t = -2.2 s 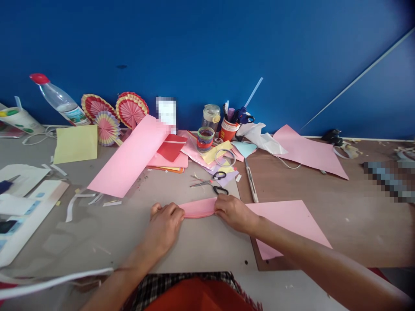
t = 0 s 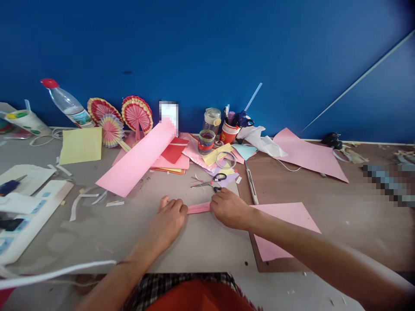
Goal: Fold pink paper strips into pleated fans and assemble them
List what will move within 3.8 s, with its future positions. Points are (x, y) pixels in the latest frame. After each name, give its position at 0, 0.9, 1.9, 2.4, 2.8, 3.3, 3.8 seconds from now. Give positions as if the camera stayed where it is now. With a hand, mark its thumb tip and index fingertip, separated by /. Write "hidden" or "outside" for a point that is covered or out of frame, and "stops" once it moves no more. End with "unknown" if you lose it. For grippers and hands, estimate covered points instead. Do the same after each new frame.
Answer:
pleated pink paper strip: (199, 208) (199, 222) (198, 224) (198, 223) (197, 208) stops
left hand: (182, 212)/(183, 216) (176, 223)/(182, 228) (176, 219)/(181, 223) (177, 220)/(180, 227) (178, 210)/(182, 215) (181, 215)/(185, 206) (179, 215)/(183, 210)
right hand: (219, 209)/(217, 210) (221, 227)/(218, 228) (218, 224)/(216, 221) (218, 221)/(216, 223) (218, 206)/(217, 213) (218, 211)/(219, 218) (216, 214)/(217, 220)

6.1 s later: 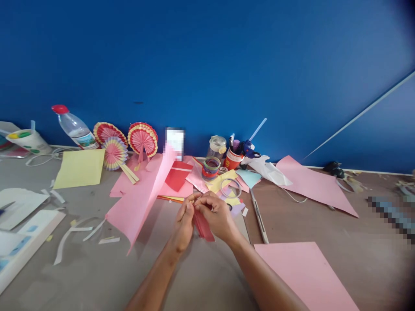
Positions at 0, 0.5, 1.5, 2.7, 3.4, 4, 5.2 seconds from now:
pleated pink paper strip: (202, 223) (203, 220) (205, 225) (195, 218) (200, 205) (195, 203) (195, 203)
left hand: (191, 201)/(200, 197) (193, 200)/(199, 194) (196, 202)/(205, 197) (183, 195)/(187, 189) (201, 203)/(202, 203) (195, 202)/(192, 203) (201, 204)/(198, 201)
right hand: (199, 205)/(195, 208) (199, 204)/(198, 208) (200, 207)/(197, 210) (202, 228)/(197, 224) (204, 215)/(199, 207) (201, 216)/(201, 213) (203, 214)/(202, 214)

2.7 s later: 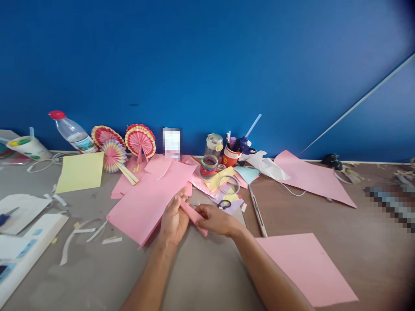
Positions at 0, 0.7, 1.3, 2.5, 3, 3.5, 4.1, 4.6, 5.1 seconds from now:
pleated pink paper strip: (193, 215) (198, 203) (193, 201) (193, 201) (193, 202) (192, 200) (187, 201) stops
left hand: (181, 193)/(185, 188) (198, 201)/(200, 200) (193, 200)/(191, 201) (198, 201)/(196, 199) (198, 202)/(196, 200) (199, 203)/(197, 205) (190, 198)/(192, 202) (185, 196)/(188, 192) (184, 196)/(188, 194)
right hand: (201, 225)/(196, 221) (201, 212)/(197, 204) (199, 213)/(199, 211) (201, 211)/(201, 211) (198, 214)/(203, 212) (199, 213)/(202, 214) (194, 215)/(197, 212) (195, 209)/(200, 212) (195, 206)/(201, 213)

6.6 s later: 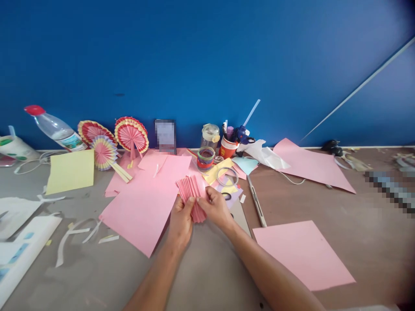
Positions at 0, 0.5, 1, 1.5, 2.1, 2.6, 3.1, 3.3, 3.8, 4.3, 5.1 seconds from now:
pleated pink paper strip: (193, 196) (194, 195) (194, 196) (193, 196) (188, 197) (188, 199) (186, 200) (187, 199) (184, 197) stops
left hand: (195, 196)/(193, 192) (197, 195)/(195, 192) (196, 196)/(196, 192) (197, 198)/(196, 197) (189, 194)/(189, 194) (190, 195)/(191, 194) (187, 196)/(188, 194) (190, 197)/(191, 191) (180, 190)/(180, 185) (178, 190)/(182, 186) (181, 193)/(182, 189)
right hand: (200, 197)/(202, 199) (199, 197)/(204, 201) (200, 196)/(205, 200) (199, 199)/(204, 201) (196, 210)/(192, 194) (198, 210)/(194, 197) (197, 210)/(192, 197) (197, 211)/(193, 191) (191, 210)/(188, 195) (195, 208)/(191, 193) (195, 211)/(194, 210)

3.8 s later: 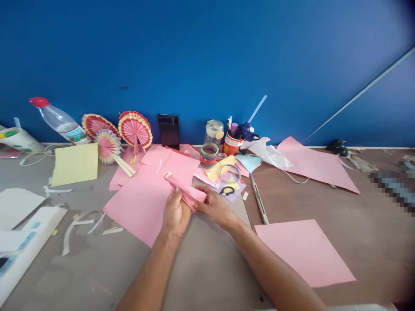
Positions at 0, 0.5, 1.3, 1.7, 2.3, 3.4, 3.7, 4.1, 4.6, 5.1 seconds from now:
left hand: (183, 185)/(184, 180) (181, 185)/(185, 181) (184, 188)/(185, 184) (183, 187)/(184, 183) (184, 186)/(186, 182) (193, 190)/(190, 186) (195, 191)/(193, 189) (192, 190)/(191, 187) (189, 188)/(189, 187) (194, 190)/(193, 189)
right hand: (194, 205)/(191, 190) (198, 203)/(194, 189) (198, 206)/(197, 205) (199, 206)/(195, 199) (196, 207)/(197, 202) (192, 211)/(194, 208) (192, 206)/(197, 210) (192, 208)/(196, 210) (191, 205)/(195, 210) (198, 197)/(201, 205)

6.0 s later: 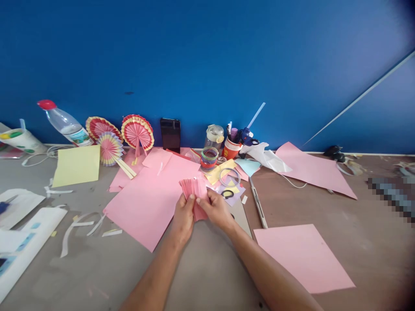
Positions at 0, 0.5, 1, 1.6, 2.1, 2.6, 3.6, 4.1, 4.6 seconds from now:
pleated pink paper strip: (195, 195) (198, 196) (196, 196) (189, 196) (194, 199) (203, 205) (200, 203) (196, 200) (193, 198)
left hand: (197, 193)/(197, 193) (195, 196)/(195, 195) (193, 194)/(194, 193) (188, 190)/(191, 190) (192, 191)/(196, 191) (202, 197)/(203, 196) (198, 194)/(200, 192) unknown
right hand: (199, 198)/(206, 204) (198, 198)/(200, 199) (198, 199)/(198, 201) (196, 205)/(193, 198) (197, 202)/(193, 197) (204, 192)/(206, 198) (201, 199)/(203, 202) (201, 203)/(208, 207) (198, 202)/(198, 204)

